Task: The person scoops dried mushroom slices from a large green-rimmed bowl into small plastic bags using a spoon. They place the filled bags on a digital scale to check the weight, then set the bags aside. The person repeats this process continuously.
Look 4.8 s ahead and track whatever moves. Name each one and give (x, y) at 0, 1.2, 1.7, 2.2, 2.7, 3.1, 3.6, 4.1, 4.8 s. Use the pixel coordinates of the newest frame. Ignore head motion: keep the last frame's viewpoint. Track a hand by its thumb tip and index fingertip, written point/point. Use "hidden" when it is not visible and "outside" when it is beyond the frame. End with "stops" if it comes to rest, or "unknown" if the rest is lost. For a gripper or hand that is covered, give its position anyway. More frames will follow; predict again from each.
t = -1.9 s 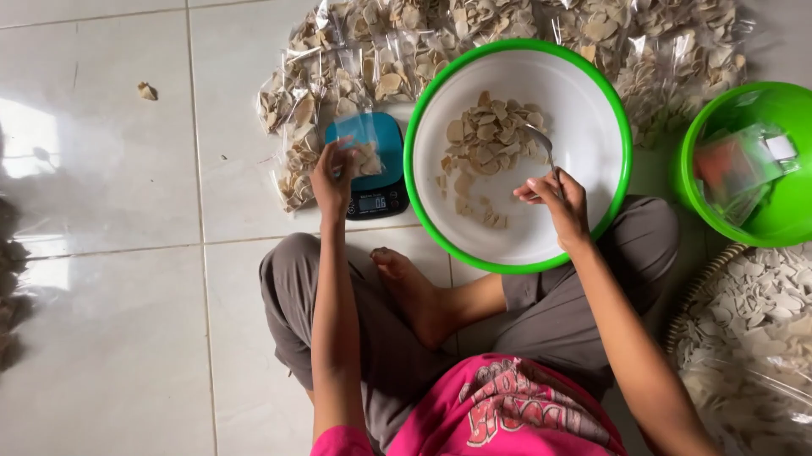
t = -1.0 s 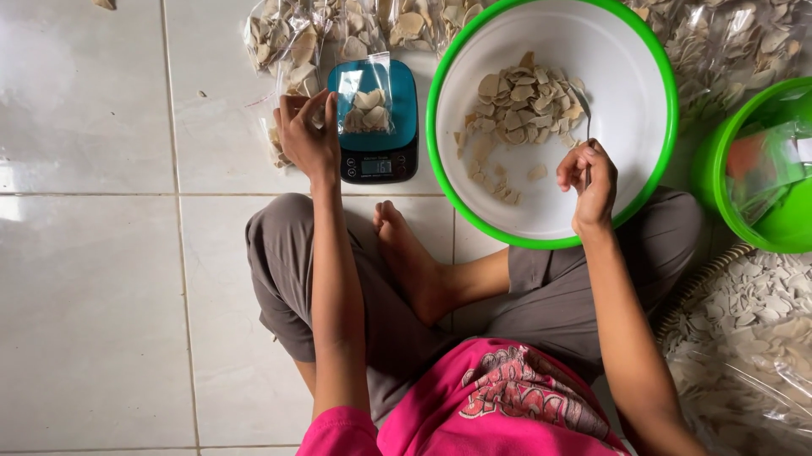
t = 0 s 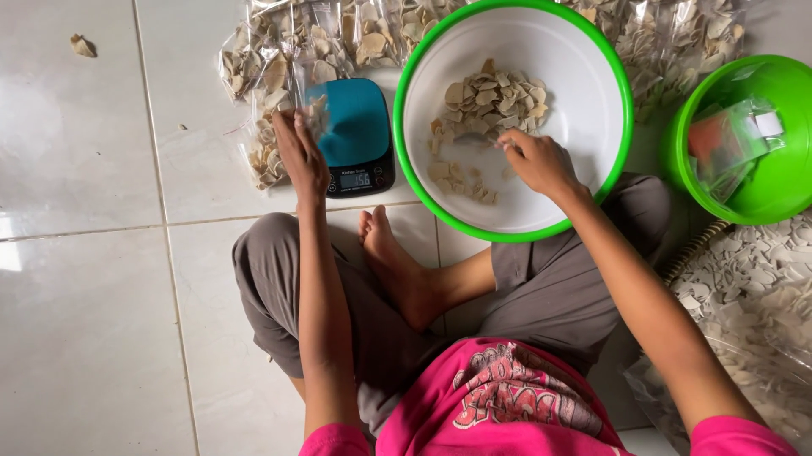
metal spoon: (492, 142) (501, 168) (475, 200) (533, 116) (547, 129) (516, 198) (527, 186) (530, 66) (506, 144)
small clear bag of mushroom slices: (311, 117) (459, 116) (460, 116) (469, 111) (468, 121) stops
left hand: (294, 121)/(304, 121) (471, 131)/(443, 87) (471, 132)/(452, 88) (479, 143)/(462, 85) (480, 145)/(467, 90) (478, 145)/(469, 91) (483, 145)/(469, 96) (483, 147)/(471, 98) (475, 149)/(465, 96)
right hand: (508, 146)/(501, 146) (529, 176)/(507, 176) (506, 206)/(480, 206) (559, 125)/(539, 119) (564, 135)/(553, 131) (539, 194)/(527, 197) (558, 180)/(534, 192) (575, 72)/(544, 62) (521, 147)/(506, 142)

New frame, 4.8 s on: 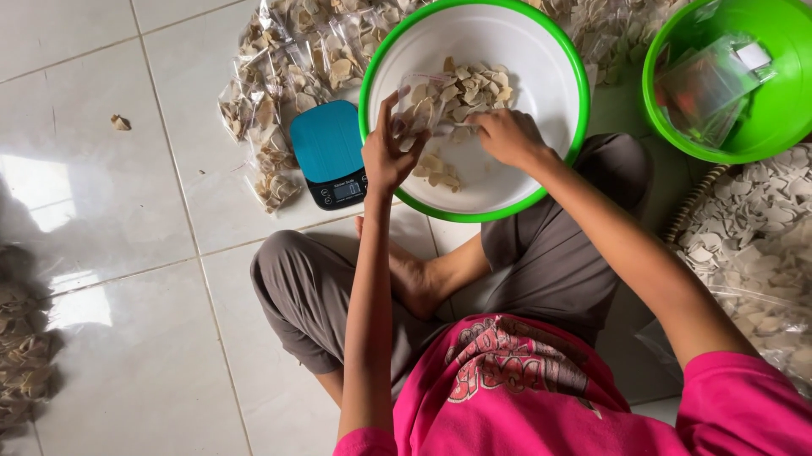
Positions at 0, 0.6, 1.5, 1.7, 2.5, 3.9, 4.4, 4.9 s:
metal spoon: (469, 127) (457, 178) (482, 92) (467, 117) (494, 174) (445, 114) (505, 115) (493, 174)
right hand: (482, 126)/(470, 124) (476, 180)/(456, 182) (510, 85)/(491, 87) (486, 119)/(471, 115) (528, 161)/(498, 175) (459, 115)/(450, 116) (537, 104)/(510, 102) (530, 159)/(501, 172)

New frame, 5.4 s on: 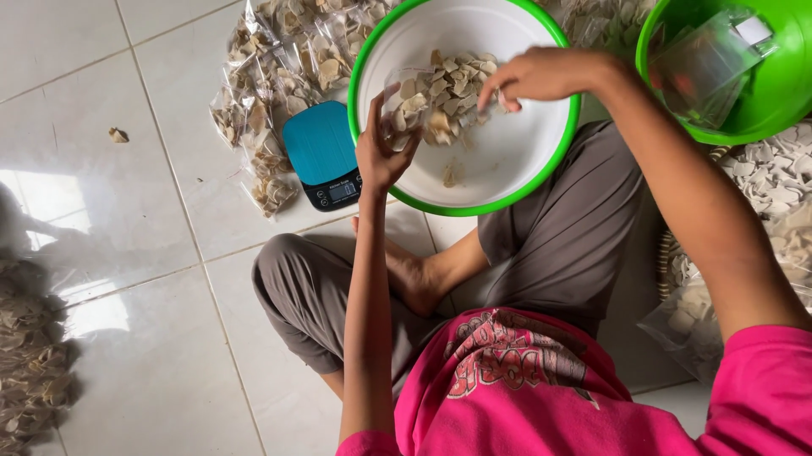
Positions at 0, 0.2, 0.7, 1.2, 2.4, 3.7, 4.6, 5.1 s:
metal spoon: (469, 115) (436, 59) (501, 116) (488, 136) (458, 64) (493, 135) (459, 90) (504, 120)
left hand: (420, 126)/(397, 90) (423, 131)/(393, 94) (420, 138)/(400, 95) (420, 142)/(401, 97) (420, 138)/(397, 107) stops
right hand: (518, 95)/(488, 118) (488, 43)/(452, 46) (517, 113)/(510, 111) (512, 132)/(496, 132) (508, 67)/(476, 57) (523, 121)/(496, 129) (512, 73)/(476, 82) (523, 123)/(515, 120)

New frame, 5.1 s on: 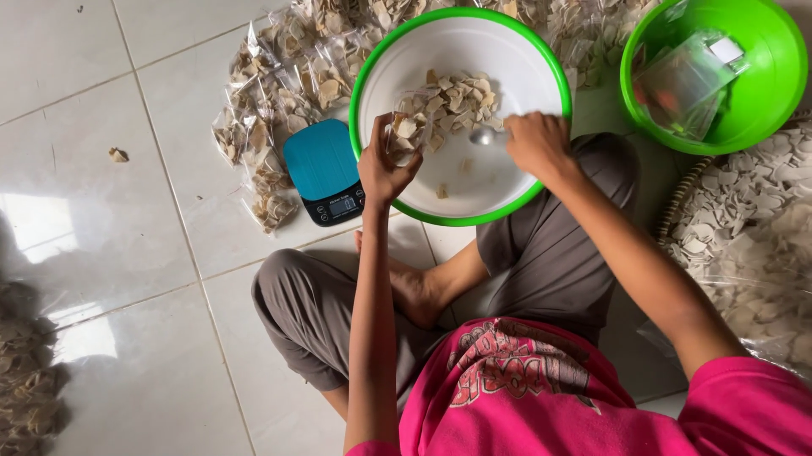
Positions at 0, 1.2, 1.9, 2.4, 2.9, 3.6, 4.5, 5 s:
metal spoon: (497, 133) (451, 112) (471, 172) (461, 175) (459, 172) (461, 175) (414, 172) (413, 163)
small clear bag of mushroom slices: (405, 133) (402, 132) (314, 140) (320, 152) stops
left hand: (422, 152)/(400, 119) (416, 154)/(396, 120) (325, 146)/(301, 128) (321, 158)/(300, 151) (284, 150)/(254, 144) (280, 150)/(273, 148) (272, 150)/(272, 148) (279, 150)/(276, 148)
right hand: (516, 135)/(508, 133) (505, 116)/(477, 126) (505, 178)/(487, 171) (494, 173)/(477, 173) (488, 173)/(474, 172) (490, 175)/(475, 174) (438, 182)/(426, 182) (436, 174)/(425, 171)

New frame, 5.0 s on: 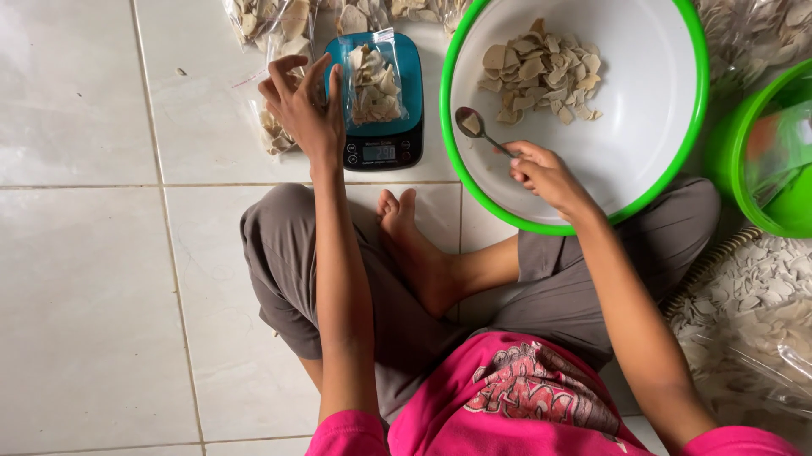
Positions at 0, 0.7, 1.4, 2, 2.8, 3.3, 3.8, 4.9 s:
metal spoon: (488, 139) (435, 90) (371, 29) outside (325, 24) outside outside outside
small clear bag of mushroom slices: (374, 81) (374, 81) (374, 81) (374, 81) (375, 81) (365, 64) (220, 27) hidden
left hand: (339, 63)/(330, 57) (319, 66)/(313, 58) (317, 64)/(315, 55) (324, 62)/(322, 59) (271, 71)/(279, 66) (243, 83)/(247, 74) (239, 85)/(234, 73) (344, 109)/(336, 88)
right hand: (514, 164)/(497, 153) (472, 10)/(450, 23) (400, 9)/(384, 13) (511, 20)/(497, 29) (375, 55)/(370, 49) (363, 43)/(369, 39) outside (783, 150)/(807, 148)

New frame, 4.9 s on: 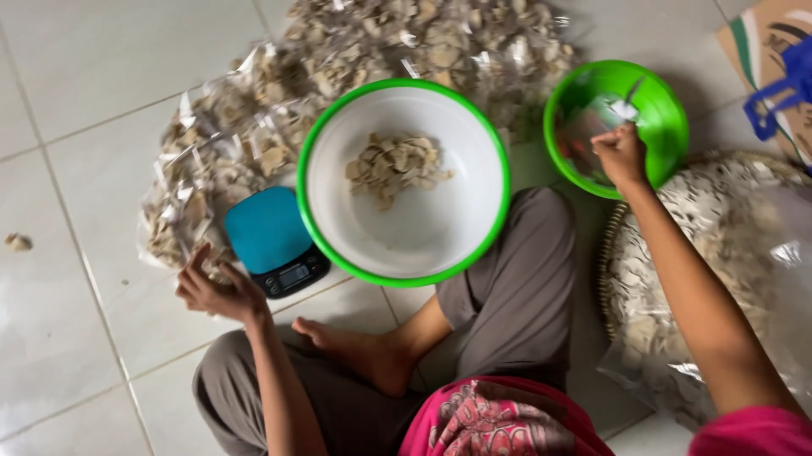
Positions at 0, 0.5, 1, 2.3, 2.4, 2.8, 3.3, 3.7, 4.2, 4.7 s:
metal spoon: (631, 99) (580, 112) (594, 154) (434, 299) (427, 294) (430, 286) (399, 286) (394, 198) (355, 173) (371, 205)
small empty clear plastic bag: hidden hidden (559, 193) (408, 273) (410, 272) (420, 270) (382, 258) (317, 234) (312, 230) (311, 221)
left hand: (222, 266)/(211, 253) (257, 292)/(269, 277) (435, 258)/(441, 244) (416, 283)/(417, 256) (411, 287)/(425, 253) (430, 308)/(400, 224) (348, 233)/(364, 247) (271, 232)/(303, 227) (268, 237)/(303, 229) (275, 226)/(302, 226)
right hand: (596, 141)/(611, 133) (574, 143)/(587, 138) (534, 189)/(566, 199) (457, 286)/(416, 283) (455, 292)/(414, 289) (433, 284)/(419, 302) (405, 285)/(361, 274) (405, 209)/(393, 201) (367, 184)/(369, 179) (391, 212)/(382, 198)

